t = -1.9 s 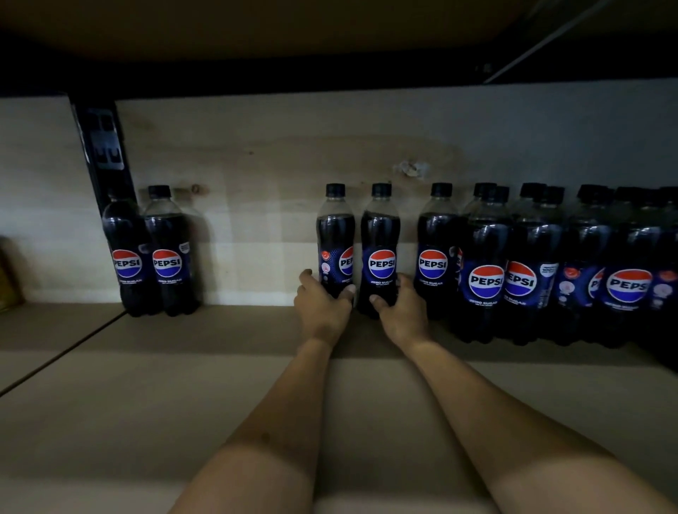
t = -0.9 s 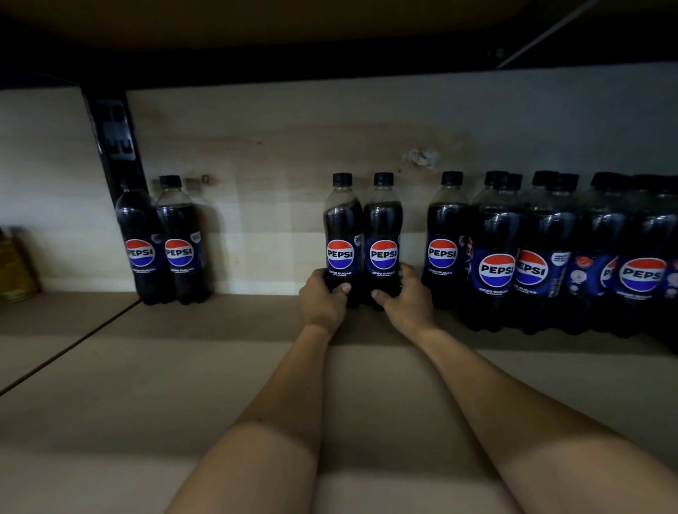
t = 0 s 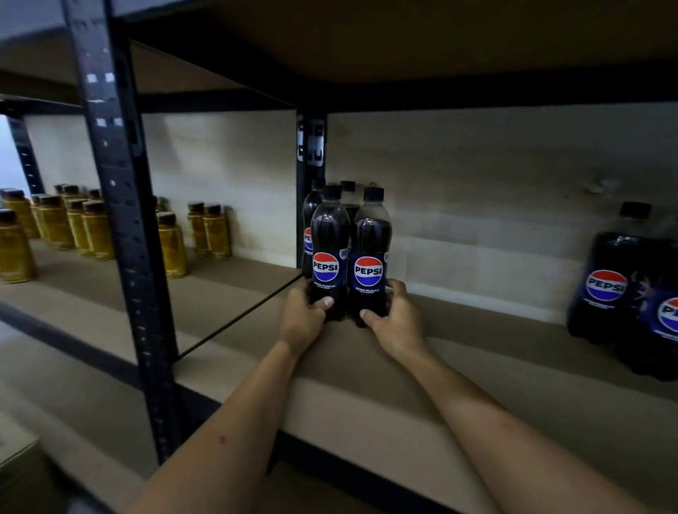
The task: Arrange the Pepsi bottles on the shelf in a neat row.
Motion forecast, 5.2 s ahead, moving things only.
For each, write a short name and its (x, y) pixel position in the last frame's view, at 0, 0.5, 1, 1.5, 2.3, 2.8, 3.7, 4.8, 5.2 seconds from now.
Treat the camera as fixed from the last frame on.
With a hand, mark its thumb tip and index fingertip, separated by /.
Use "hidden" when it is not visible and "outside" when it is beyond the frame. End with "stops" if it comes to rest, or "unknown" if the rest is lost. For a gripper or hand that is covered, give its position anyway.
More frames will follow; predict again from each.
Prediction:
Pepsi bottle with black cap: (659, 307) (659, 307) (659, 307) (659, 307) (659, 307) (659, 307) (618, 287) (616, 285) (607, 288)
left hand: (330, 302)/(318, 281) (328, 302)/(319, 279) (334, 301)/(322, 280) (340, 301)/(327, 276) (335, 313)/(333, 304) (509, 364)/(503, 363) (646, 353)/(606, 317) (642, 348)/(604, 318) (614, 351)/(588, 323)
right hand: (364, 311)/(384, 282) (364, 311)/(381, 278) (366, 310)/(388, 279) (370, 309)/(392, 279) (407, 319)/(431, 299) (633, 383)/(639, 369) (677, 357)/outside (673, 359)/outside (667, 367)/outside

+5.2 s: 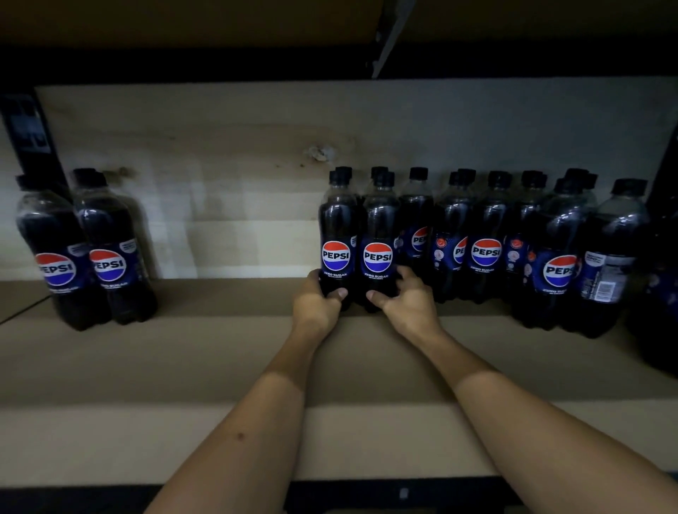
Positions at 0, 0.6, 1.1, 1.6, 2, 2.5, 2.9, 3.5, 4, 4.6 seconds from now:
Pepsi bottle with black cap: (338, 240) (157, 279) outside outside outside outside outside outside hidden hidden
Pepsi bottle with black cap: (379, 242) (209, 278) outside outside outside outside outside stops
Pepsi bottle with black cap: (338, 226) (338, 226) (338, 226) (338, 226) (338, 226) (338, 226) (338, 226) (338, 226) (338, 226) (304, 227)
Pepsi bottle with black cap: (374, 223) (374, 223) (374, 223) (374, 223) (374, 223) (374, 223) (374, 223) (374, 223) (374, 223) (338, 226)
left hand: (340, 290)/(327, 271) (164, 350)/(154, 321) outside outside outside outside outside (238, 358)/(229, 351) (333, 280)/(314, 267) (310, 270)/(295, 258)
right hand: (367, 292)/(390, 266) (183, 363)/(219, 316) outside outside outside outside outside/(47, 349) (344, 342)/(343, 344) (370, 273)/(387, 261) (332, 272)/(348, 261)

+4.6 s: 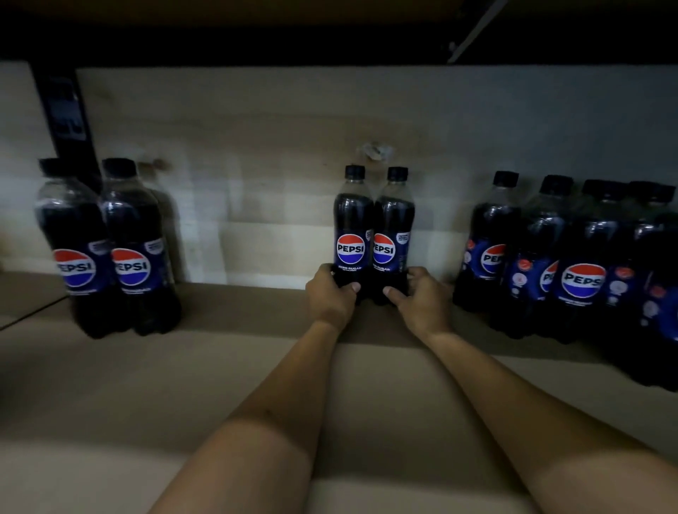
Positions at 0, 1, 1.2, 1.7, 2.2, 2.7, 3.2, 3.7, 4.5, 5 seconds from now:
Pepsi bottle with black cap: (353, 235) (281, 231) (281, 230) (280, 214) stops
Pepsi bottle with black cap: (392, 236) (320, 232) stops
Pepsi bottle with black cap: (537, 261) (537, 261) (537, 261) (537, 261) (537, 261) (536, 263) (511, 260) (484, 261) (217, 277) (227, 277)
Pepsi bottle with black cap: (586, 265) (586, 265) (586, 265) (586, 265) (586, 265) (582, 267) (562, 266) (538, 267) (275, 276) (286, 278)
left hand: (355, 285)/(337, 270) (284, 277)/(271, 262) (284, 278)/(271, 262) (286, 293)/(273, 277) (437, 331)/(440, 319) (555, 314)/(507, 285) (508, 311)/(488, 286) (488, 320)/(462, 292) (232, 344)/(225, 316) (238, 349)/(229, 316)
right hand: (380, 290)/(398, 278) (310, 281)/(327, 264) (311, 281)/(328, 264) (331, 286)/(358, 274) (528, 328)/(534, 318) (560, 322)/(615, 290) (529, 314)/(569, 293) (520, 329)/(540, 292) (258, 358)/(287, 305) (268, 358)/(296, 313)

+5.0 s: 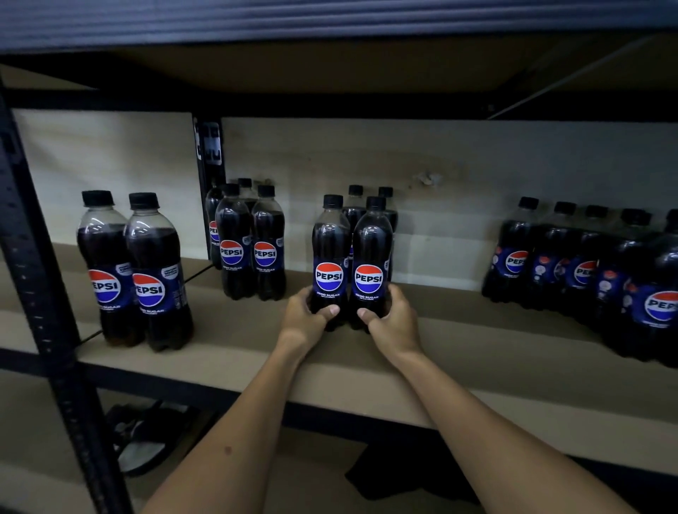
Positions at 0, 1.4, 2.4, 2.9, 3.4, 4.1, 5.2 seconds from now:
Pepsi bottle with black cap: (513, 251) (513, 251) (492, 266) (461, 301) (458, 308) (452, 307) (459, 310)
Pepsi bottle with black cap: (550, 258) (550, 258) (537, 271) (520, 308) (524, 316) stops
left hand: (335, 308)/(329, 287) (484, 304)/(487, 302) (487, 308)/(472, 295) (450, 356)/(449, 330) (461, 375)/(437, 336) (454, 376)/(433, 340) (309, 292)/(310, 278)
right hand: (358, 313)/(373, 288) (540, 309)/(550, 299) (506, 313)/(524, 294) (497, 374)/(520, 341) (501, 389)/(514, 347) (502, 392)/(507, 350) (337, 308)/(346, 278)

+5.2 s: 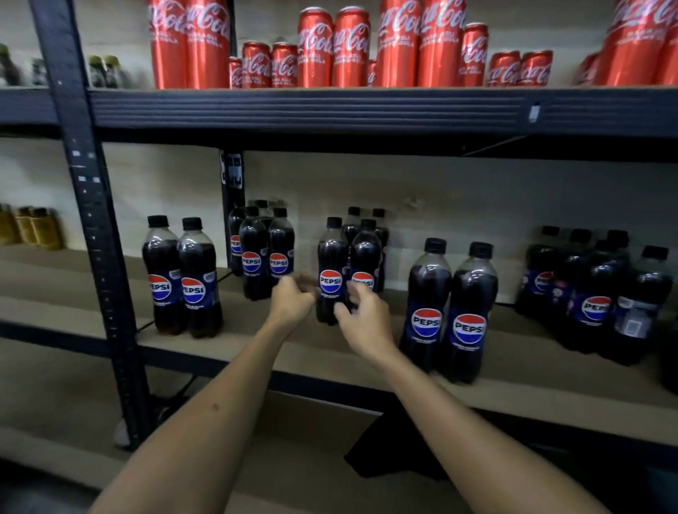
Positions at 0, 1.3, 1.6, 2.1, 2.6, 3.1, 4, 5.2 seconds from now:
Pepsi bottle with black cap: (332, 270) (301, 275) (300, 277) (299, 278) (300, 277) (299, 277) (299, 277) hidden
Pepsi bottle with black cap: (366, 266) (334, 278) (334, 279) (333, 279) (334, 280) (335, 285) stops
Pepsi bottle with black cap: (469, 315) (469, 315) (469, 315) (469, 315) (469, 315) (469, 315) (464, 308) (447, 313)
left hand: (315, 294)/(316, 282) (308, 320)/(291, 303) (307, 321)/(290, 303) (307, 319)/(290, 301) (307, 320)/(292, 302) (308, 333)/(299, 317) (421, 358)/(404, 335) (592, 340)/(558, 330)
right hand: (336, 305)/(343, 283) (323, 322)/(340, 300) (324, 323)/(341, 301) (323, 323)/(341, 300) (323, 323)/(342, 302) (365, 354)/(376, 332) (453, 366)/(464, 341) (613, 335)/(661, 327)

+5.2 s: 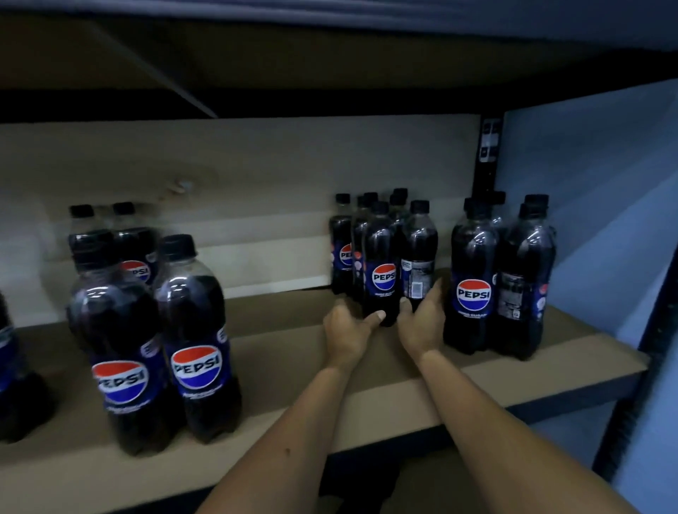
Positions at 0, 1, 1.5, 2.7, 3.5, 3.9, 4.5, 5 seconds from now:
Pepsi bottle with black cap: (380, 265) (307, 263) (307, 262) (252, 249) stops
Pepsi bottle with black cap: (418, 262) (341, 262) (343, 262) (287, 246) (281, 247) stops
left hand: (384, 313)/(357, 309) (312, 309)/(294, 298) (311, 310)/(294, 297) (276, 290)/(245, 283) (267, 289)/(239, 282) (266, 287)/(239, 281) (301, 300)/(279, 288) (382, 288)/(351, 275)
right hand: (404, 300)/(440, 280) (342, 306)/(348, 279) (337, 306)/(351, 279) (284, 289)/(292, 267) (279, 285)/(284, 262) (281, 286)/(286, 263) (339, 297)/(338, 289) (389, 280)/(409, 261)

